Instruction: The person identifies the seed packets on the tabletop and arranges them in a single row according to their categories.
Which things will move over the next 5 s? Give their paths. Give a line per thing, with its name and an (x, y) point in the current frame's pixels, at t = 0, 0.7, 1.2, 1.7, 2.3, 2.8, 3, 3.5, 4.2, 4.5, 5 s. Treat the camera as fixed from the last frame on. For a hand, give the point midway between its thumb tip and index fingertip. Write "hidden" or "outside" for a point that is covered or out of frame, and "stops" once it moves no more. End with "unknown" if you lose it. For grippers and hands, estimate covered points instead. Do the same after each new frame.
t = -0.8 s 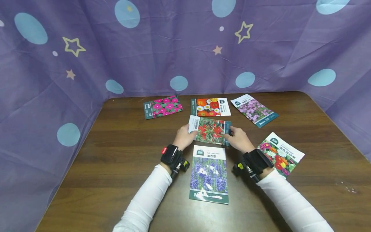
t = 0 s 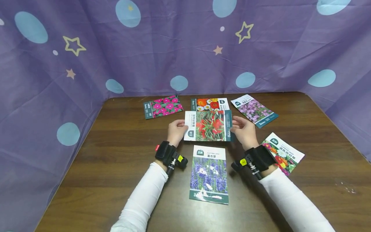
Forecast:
red balsam flower seed packet: (208, 126) (207, 124) (203, 121) (208, 135) (210, 138) (209, 124) (207, 126) (193, 125) (138, 140) (124, 145) (121, 144)
left hand: (189, 124) (184, 118) (183, 112) (197, 119) (197, 117) (192, 122) (192, 125) (178, 125) (126, 138) (112, 143) (107, 143)
right hand: (236, 123) (238, 126) (239, 120) (221, 130) (222, 135) (224, 125) (221, 127) (207, 127) (156, 138) (140, 144) (132, 146)

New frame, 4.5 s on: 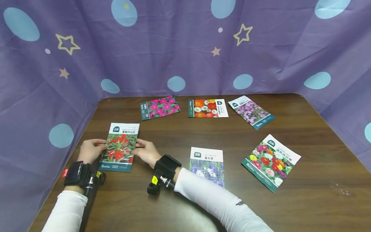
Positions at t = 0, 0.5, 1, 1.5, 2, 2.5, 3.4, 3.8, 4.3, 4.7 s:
pink periwinkle seed packet: (160, 108) (160, 108) (160, 108) (160, 108) (160, 108) (159, 108) (160, 108) (165, 102) (180, 112) (186, 126)
left hand: (108, 145) (103, 145) (103, 145) (102, 140) (132, 116) (147, 110) (146, 113) (148, 108) (161, 118) (167, 132)
right hand: (136, 146) (128, 149) (127, 150) (128, 149) (150, 120) (176, 104) (178, 104) (190, 102) (207, 114) (214, 126)

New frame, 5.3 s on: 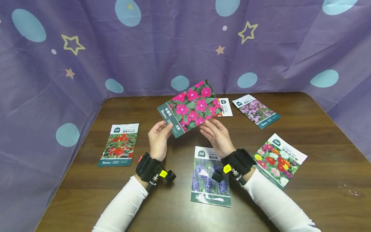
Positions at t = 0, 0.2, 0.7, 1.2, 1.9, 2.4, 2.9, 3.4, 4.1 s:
pink periwinkle seed packet: (190, 108) (194, 109) (197, 112) (199, 117) (191, 137) (179, 138) (158, 140) (155, 143) (153, 144)
left hand: (173, 124) (177, 124) (181, 128) (170, 123) (178, 134) (167, 137) (147, 139) (142, 143) (146, 144)
right hand: (212, 121) (206, 122) (207, 123) (214, 124) (207, 138) (195, 138) (178, 134) (171, 139) (169, 142)

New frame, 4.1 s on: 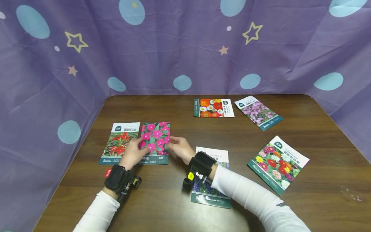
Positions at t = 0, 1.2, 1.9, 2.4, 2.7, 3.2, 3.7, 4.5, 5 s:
lavender seed packet: (211, 178) (211, 178) (211, 178) (212, 176) (211, 176) (211, 165) (209, 152) (189, 140) (186, 143)
left hand: (147, 143) (154, 141) (193, 153) (202, 160) (201, 159) (198, 151) (195, 142) (178, 131) (179, 134)
right hand: (170, 142) (165, 144) (218, 147) (231, 158) (229, 159) (230, 148) (229, 140) (206, 130) (203, 133)

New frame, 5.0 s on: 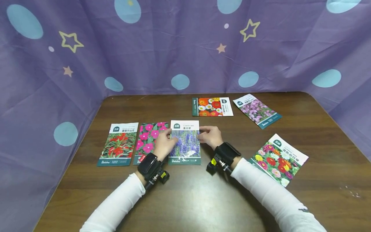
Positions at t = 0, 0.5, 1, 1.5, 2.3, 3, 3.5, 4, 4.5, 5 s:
orange and white poppy seed packet: (212, 107) (212, 107) (212, 107) (212, 107) (212, 107) (212, 107) (212, 107) (213, 106) (211, 131) (209, 114)
left hand: (177, 134) (180, 136) (181, 137) (183, 124) (200, 103) unknown
right hand: (202, 133) (200, 133) (200, 132) (206, 123) (229, 105) (230, 102) unknown

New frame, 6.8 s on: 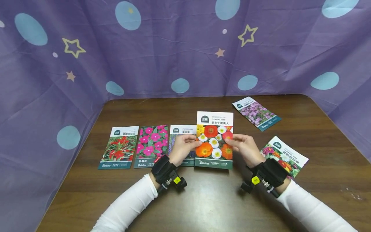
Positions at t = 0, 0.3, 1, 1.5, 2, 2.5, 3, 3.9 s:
multicolored zinnia seed packet: (281, 161) (281, 161) (281, 161) (281, 161) (281, 161) (281, 161) (281, 161) (273, 163)
left hand: (205, 142) (209, 142) (210, 146) (212, 147) (212, 147) (228, 138) (259, 143) (271, 153)
right hand: (228, 139) (232, 138) (232, 140) (232, 140) (232, 140) (243, 132) (288, 147) (294, 161)

